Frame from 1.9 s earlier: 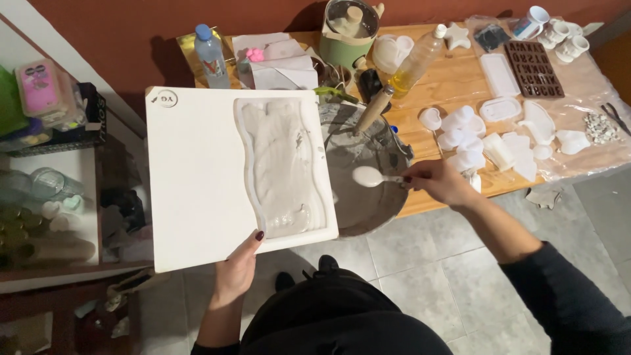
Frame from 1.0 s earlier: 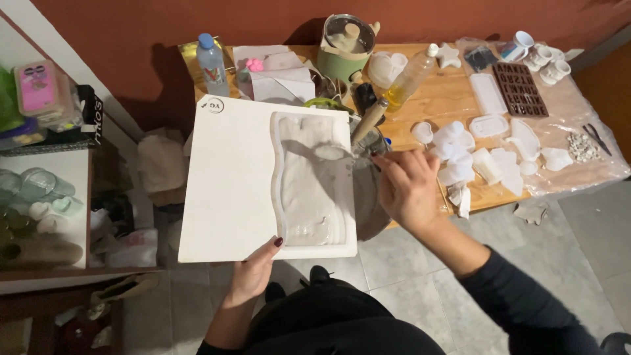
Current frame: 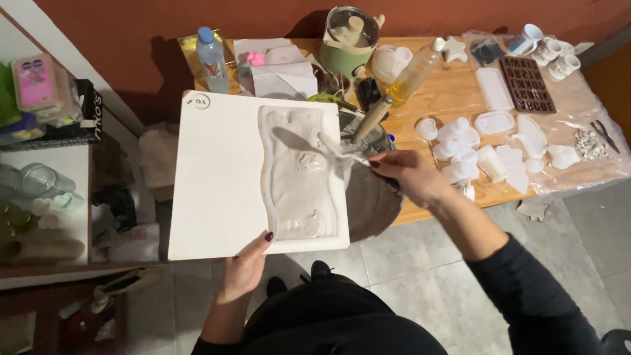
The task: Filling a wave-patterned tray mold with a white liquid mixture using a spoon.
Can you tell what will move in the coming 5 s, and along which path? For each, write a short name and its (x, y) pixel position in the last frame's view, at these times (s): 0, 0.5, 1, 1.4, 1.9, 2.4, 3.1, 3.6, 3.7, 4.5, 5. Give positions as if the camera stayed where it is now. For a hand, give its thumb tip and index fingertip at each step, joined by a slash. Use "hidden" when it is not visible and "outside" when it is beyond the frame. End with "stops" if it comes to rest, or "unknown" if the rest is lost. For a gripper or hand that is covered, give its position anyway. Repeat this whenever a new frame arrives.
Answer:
white square board: (259, 174) (212, 177) (206, 179) (211, 175) (255, 163) (255, 156) (252, 156) (251, 159) (250, 160) (182, 171) (202, 165)
wavy-edged tray mold: (298, 174) (254, 169) (249, 170) (252, 166) (293, 160) (296, 154) (292, 152) (291, 155) (290, 156) (229, 160) (246, 158)
plaster-coated spoon with dark handle: (355, 158) (353, 187) (330, 196) (376, 177) (403, 150) (364, 196) (356, 200) (349, 175) (350, 165) (325, 187) (378, 156)
left hand: (265, 239)/(259, 221) (230, 241)/(217, 218) (224, 243)/(211, 220) (229, 236)/(214, 214) (261, 224)/(246, 198) (262, 221)/(250, 201) (260, 220)/(246, 193) (261, 221)/(246, 195) (258, 222)/(243, 197) (207, 234)/(184, 208) (218, 226)/(198, 199)
right hand: (380, 166)/(372, 163) (365, 187)/(363, 188) (347, 196)/(342, 192) (402, 182)/(393, 176) (440, 156)/(426, 146) (398, 207)/(387, 195) (399, 225)/(388, 214) (383, 186)/(372, 181) (384, 177)/(373, 174) (343, 185)/(336, 182) (404, 161)/(393, 155)

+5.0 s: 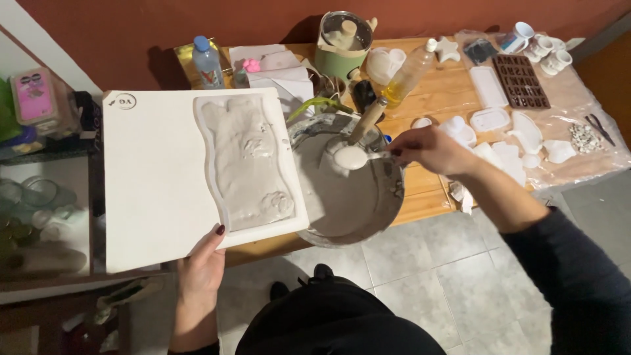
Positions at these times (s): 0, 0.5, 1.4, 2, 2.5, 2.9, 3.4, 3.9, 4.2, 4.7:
white square board: (200, 173) (208, 173) (259, 166) (260, 169) (245, 166) (222, 172) (386, 192) (506, 194) (441, 208) (407, 198)
wavy-edged tray mold: (244, 164) (251, 165) (301, 164) (301, 167) (285, 162) (265, 163) (429, 181) (538, 195) (463, 201) (425, 192)
plaster-coated spoon with dark handle: (375, 155) (379, 163) (346, 152) (341, 161) (371, 163) (342, 197) (345, 198) stops
left hand: (218, 232)/(197, 206) (225, 231)/(208, 209) (265, 229)/(253, 202) (264, 231)/(252, 208) (250, 233)/(234, 209) (241, 239)/(225, 213) (403, 269)/(391, 249) (489, 245)/(495, 242) (442, 249)/(447, 242) (420, 238)/(419, 230)
right hand: (401, 159)/(389, 153) (405, 164)/(395, 160) (378, 168)/(366, 153) (376, 180)/(363, 163) (399, 176)/(395, 165) (354, 200)/(356, 199) (530, 279)/(503, 239) (606, 266)/(578, 244) (526, 250)/(504, 232) (472, 234)/(463, 221)

